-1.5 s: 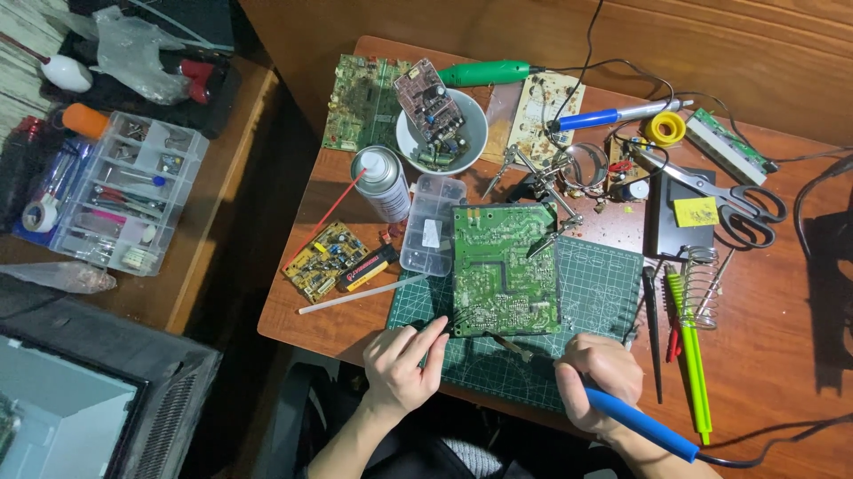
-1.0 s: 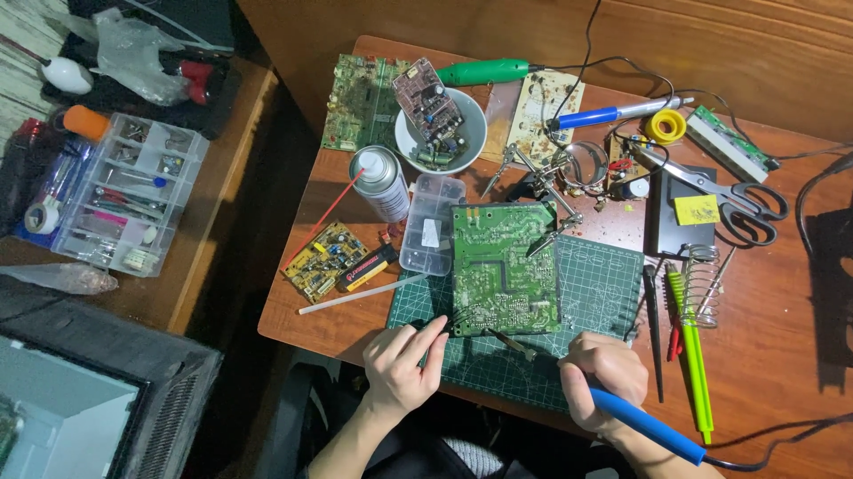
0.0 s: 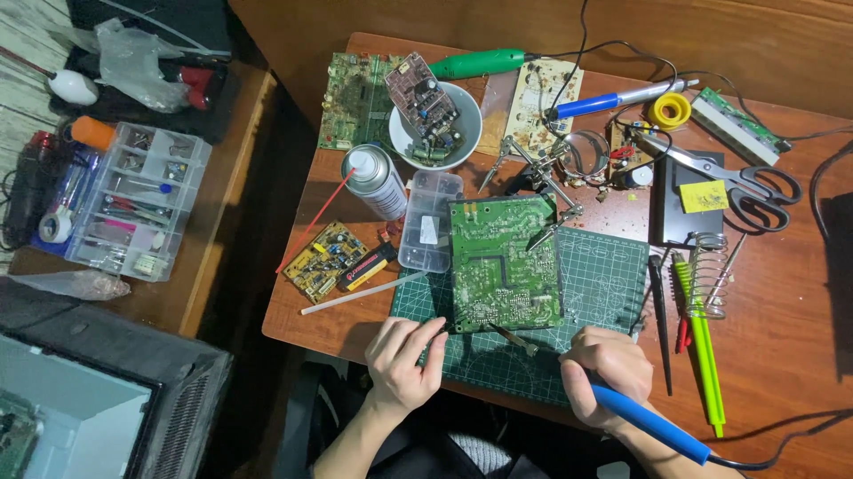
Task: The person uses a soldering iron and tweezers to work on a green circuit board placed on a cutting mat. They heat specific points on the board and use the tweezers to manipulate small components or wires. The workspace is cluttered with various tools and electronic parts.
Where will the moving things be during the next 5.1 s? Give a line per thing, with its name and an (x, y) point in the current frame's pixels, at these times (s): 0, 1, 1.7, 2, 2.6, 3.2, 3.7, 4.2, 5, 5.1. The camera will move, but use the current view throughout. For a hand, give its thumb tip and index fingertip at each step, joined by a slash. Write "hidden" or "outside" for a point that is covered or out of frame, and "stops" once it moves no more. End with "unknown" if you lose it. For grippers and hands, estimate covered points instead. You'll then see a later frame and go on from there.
left hand: (442, 330)/(444, 320) (468, 335)/(452, 316) stops

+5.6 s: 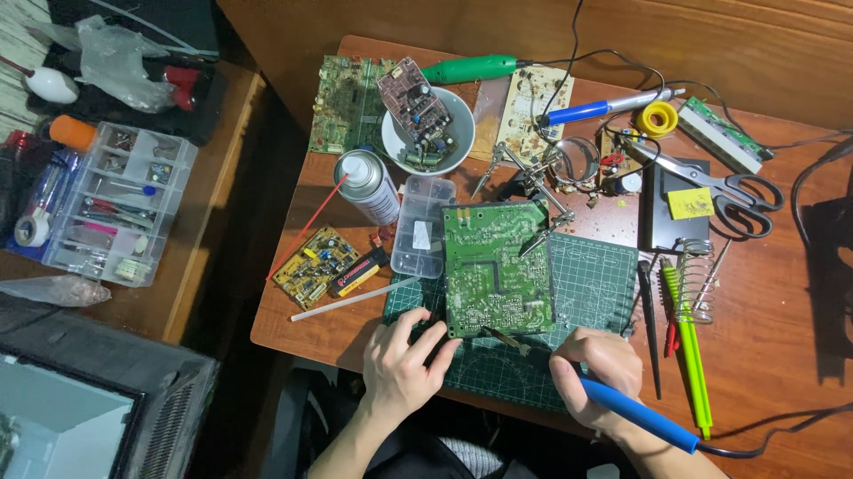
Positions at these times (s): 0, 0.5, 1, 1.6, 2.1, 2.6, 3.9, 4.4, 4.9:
blue-handled soldering iron with black collar: (592, 387) (592, 388) (592, 389) (590, 389) (591, 389) (592, 389) (591, 398) (592, 397) (662, 412)
right hand: (555, 358)/(559, 369) (555, 358)/(558, 370) (555, 358)/(558, 369) (554, 359)/(559, 371) (554, 358)/(558, 371) (555, 359)/(561, 370) (555, 360)/(564, 383) (555, 364)/(559, 380) (668, 398)/(638, 391)

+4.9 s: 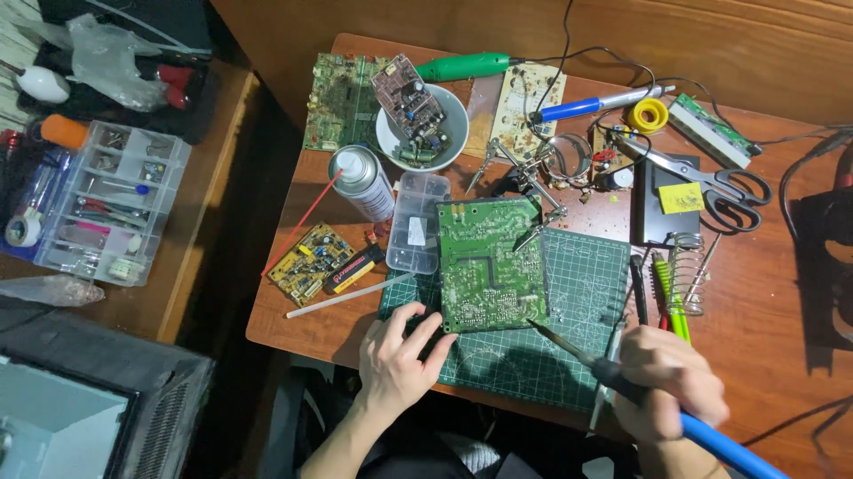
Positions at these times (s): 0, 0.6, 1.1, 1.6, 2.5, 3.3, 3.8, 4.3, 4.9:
blue-handled soldering iron with black collar: (653, 400) (668, 428) (633, 430) (582, 408) (574, 402) (576, 403) (600, 410) (654, 418) (664, 437)
thin silver-grey strip tool: (608, 366) (608, 366) (608, 366) (606, 363) (600, 356) (601, 335) stops
right hand: (658, 386)/(630, 381) (651, 393)/(637, 402) (625, 402)/(607, 404) (572, 375)/(561, 383) (561, 368)/(553, 377) (565, 368)/(552, 373) (592, 380)/(578, 380) (659, 389)/(635, 390) (661, 400)/(639, 406)

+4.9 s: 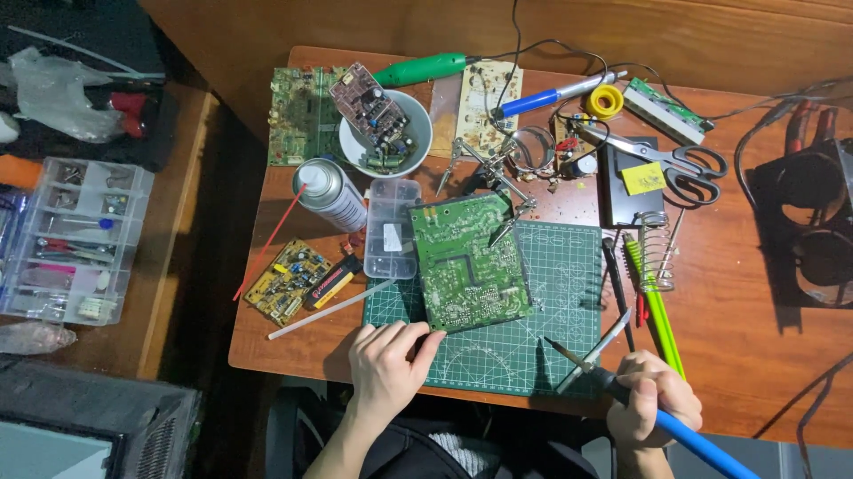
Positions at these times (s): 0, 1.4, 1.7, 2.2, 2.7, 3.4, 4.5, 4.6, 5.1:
blue-handled soldering iron with black collar: (650, 412) (576, 356) (573, 355) (570, 358) (567, 363) (562, 368) stops
right hand: (643, 378)/(625, 386) (552, 326)/(550, 344) (548, 326)/(547, 344) (542, 328)/(541, 346) (539, 333)/(540, 351) stops

